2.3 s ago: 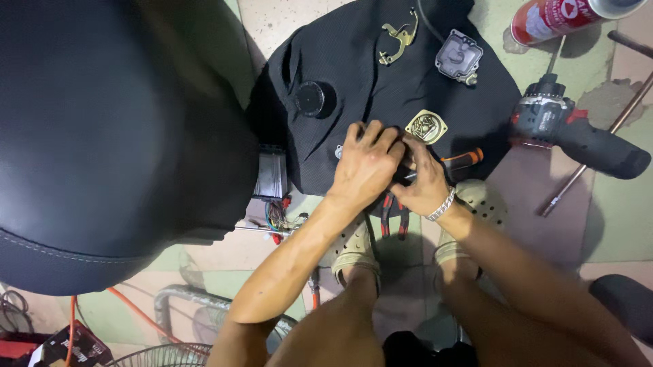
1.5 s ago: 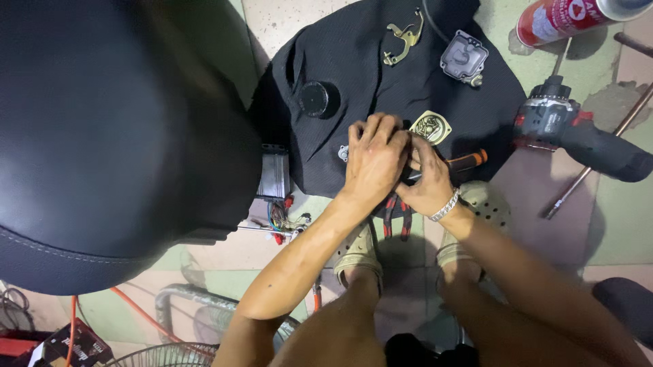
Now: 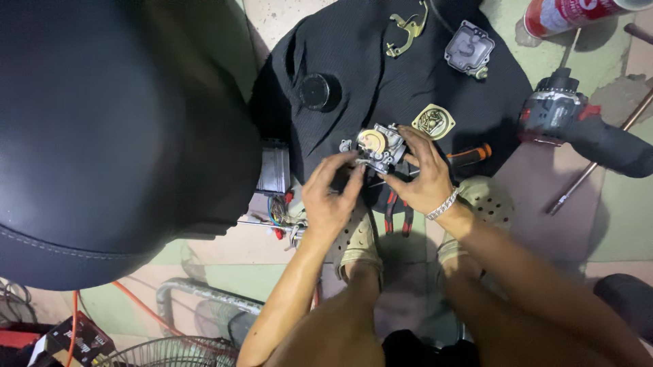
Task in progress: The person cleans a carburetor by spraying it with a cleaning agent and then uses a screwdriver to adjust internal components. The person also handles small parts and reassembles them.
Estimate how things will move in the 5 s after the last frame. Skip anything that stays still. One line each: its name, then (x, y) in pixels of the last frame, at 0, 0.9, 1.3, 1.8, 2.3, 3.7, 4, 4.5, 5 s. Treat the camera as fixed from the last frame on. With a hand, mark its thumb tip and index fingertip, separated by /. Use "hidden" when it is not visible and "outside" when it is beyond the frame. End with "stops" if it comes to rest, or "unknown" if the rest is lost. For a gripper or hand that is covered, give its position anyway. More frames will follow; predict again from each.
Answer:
carburetor body with round brass plate: (381, 148) (375, 152) (376, 152) (377, 152) (375, 152) (381, 138) (381, 138) (378, 153) (412, 244)
small gray metal valve cover: (347, 146) (347, 146) (347, 146) (347, 146) (347, 146) hidden hidden (320, 169) (294, 225)
small coil spring: hidden hidden hidden hidden hidden hidden hidden (347, 150) (344, 221)
left hand: (359, 167)/(353, 153) (368, 172)/(365, 162) (369, 172)/(366, 162) (372, 173)/(366, 161) (338, 156)/(328, 147) (386, 161)/(382, 154) (388, 161)/(383, 156) (346, 164)/(348, 152) (341, 233)/(342, 213)
right hand: (384, 177)/(401, 129) (381, 178)/(394, 135) (382, 178)/(394, 135) (384, 179)/(395, 135) (381, 179)/(395, 134) (385, 178)/(395, 136) (383, 177)/(393, 136) (382, 181)/(398, 134) (428, 292)/(439, 212)

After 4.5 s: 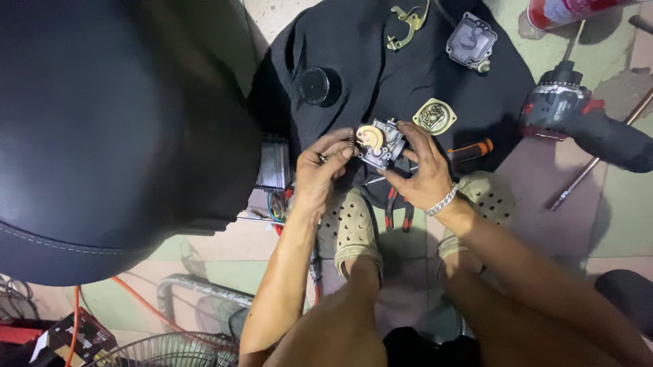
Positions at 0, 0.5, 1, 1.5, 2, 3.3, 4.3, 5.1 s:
carburetor body with round brass plate: (380, 144) (412, 228) outside outside outside outside outside outside
small gray metal valve cover: (322, 158) (297, 200) hidden hidden hidden hidden hidden outside
small coil spring: (349, 140) (345, 201) outside outside outside hidden hidden outside
left hand: (348, 154)/(350, 142) (342, 213)/(343, 193) outside outside outside outside outside outside
right hand: (383, 172)/(400, 125) (427, 275)/(439, 196) outside outside outside outside outside outside

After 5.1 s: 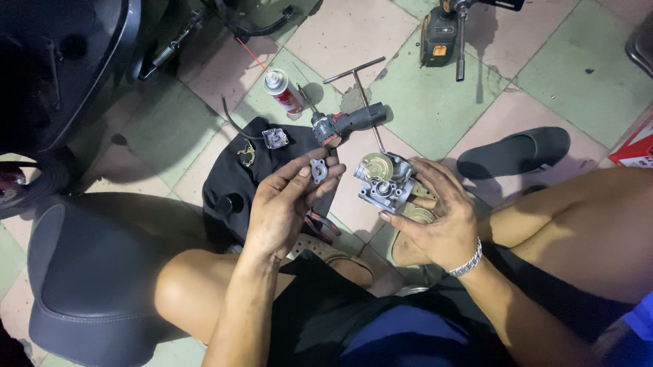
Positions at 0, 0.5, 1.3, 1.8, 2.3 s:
small gray metal valve cover: (318, 170) (327, 166) (335, 178) (346, 181) (348, 183)
left hand: (305, 168)/(324, 153) (323, 180)/(327, 156) (316, 176)/(333, 171) (327, 184)/(344, 170) (332, 186)/(346, 172)

